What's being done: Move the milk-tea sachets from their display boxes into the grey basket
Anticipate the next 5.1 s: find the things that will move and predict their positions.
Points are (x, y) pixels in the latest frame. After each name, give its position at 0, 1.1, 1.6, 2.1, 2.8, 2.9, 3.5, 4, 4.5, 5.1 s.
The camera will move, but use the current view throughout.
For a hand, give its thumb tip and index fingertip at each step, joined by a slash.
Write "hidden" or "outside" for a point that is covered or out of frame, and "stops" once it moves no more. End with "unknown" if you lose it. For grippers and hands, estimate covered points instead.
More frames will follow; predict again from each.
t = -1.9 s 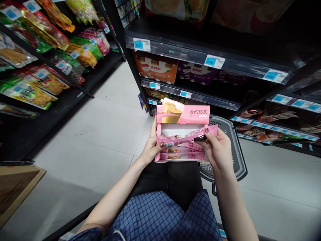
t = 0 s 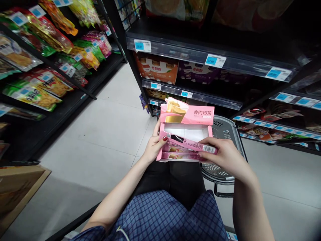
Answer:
pink milk-tea display box: (186, 130) (185, 132) (183, 133) (184, 133) (187, 132) (187, 132) (188, 136) stops
pink milk-tea sachet: (190, 144) (232, 124) hidden hidden hidden hidden hidden hidden hidden hidden
pink milk-tea sachet: hidden (183, 143) (183, 143) (183, 143) (183, 142) (184, 142) (229, 160) (220, 141) (216, 145) (228, 149)
left hand: (167, 136)/(170, 145) (171, 141)/(172, 131) (170, 140)/(170, 128) (171, 139)/(171, 128) (172, 139)/(173, 129) (170, 138)/(173, 129) (172, 137)/(175, 130) stops
right hand: (197, 151)/(196, 147) (247, 141)/(238, 143) unknown

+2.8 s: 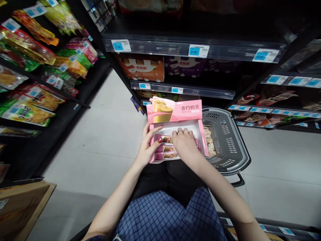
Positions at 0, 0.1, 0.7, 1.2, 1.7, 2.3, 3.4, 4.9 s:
pink milk-tea sachet: (176, 140) (177, 140) (215, 154) (207, 135) (204, 139) (216, 142) hidden hidden
pink milk-tea sachet: (172, 149) (172, 149) (172, 149) (172, 149) (172, 149) (172, 149) (172, 149) (183, 143)
right hand: (178, 137)/(176, 137) (178, 138)/(175, 138) (219, 150)/(206, 133) (197, 153)/(196, 146) (203, 152)/(203, 140) (211, 156)/(206, 152) (233, 141)/(230, 136) (178, 142)/(176, 141)

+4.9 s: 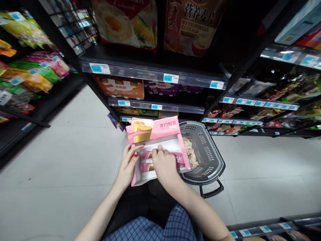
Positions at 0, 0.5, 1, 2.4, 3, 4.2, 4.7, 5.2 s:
pink milk-tea sachet: (162, 156) (186, 159) (187, 160) (199, 155) (201, 152) (209, 157) (191, 152) hidden
left hand: (139, 153)/(144, 148) (128, 152)/(142, 148) (130, 152)/(143, 149) (134, 152)/(144, 149) (135, 152)/(143, 148) (136, 152)/(143, 148) stops
right hand: (157, 156)/(156, 155) (182, 170)/(180, 158) (191, 175)/(194, 153) (196, 163)/(193, 157) (197, 164)/(196, 161) (213, 160)/(208, 153) (201, 155)/(200, 153) (164, 170)/(158, 165)

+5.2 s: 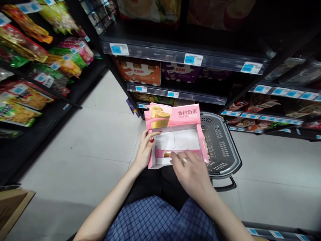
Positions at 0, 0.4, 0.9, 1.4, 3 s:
pink milk-tea sachet: (178, 154) (180, 150) (197, 157) (196, 143) (228, 139)
right hand: (179, 159)/(174, 154) (169, 152)/(166, 150) (229, 188)/(208, 171) (196, 163)/(200, 149) (227, 157)/(221, 147)

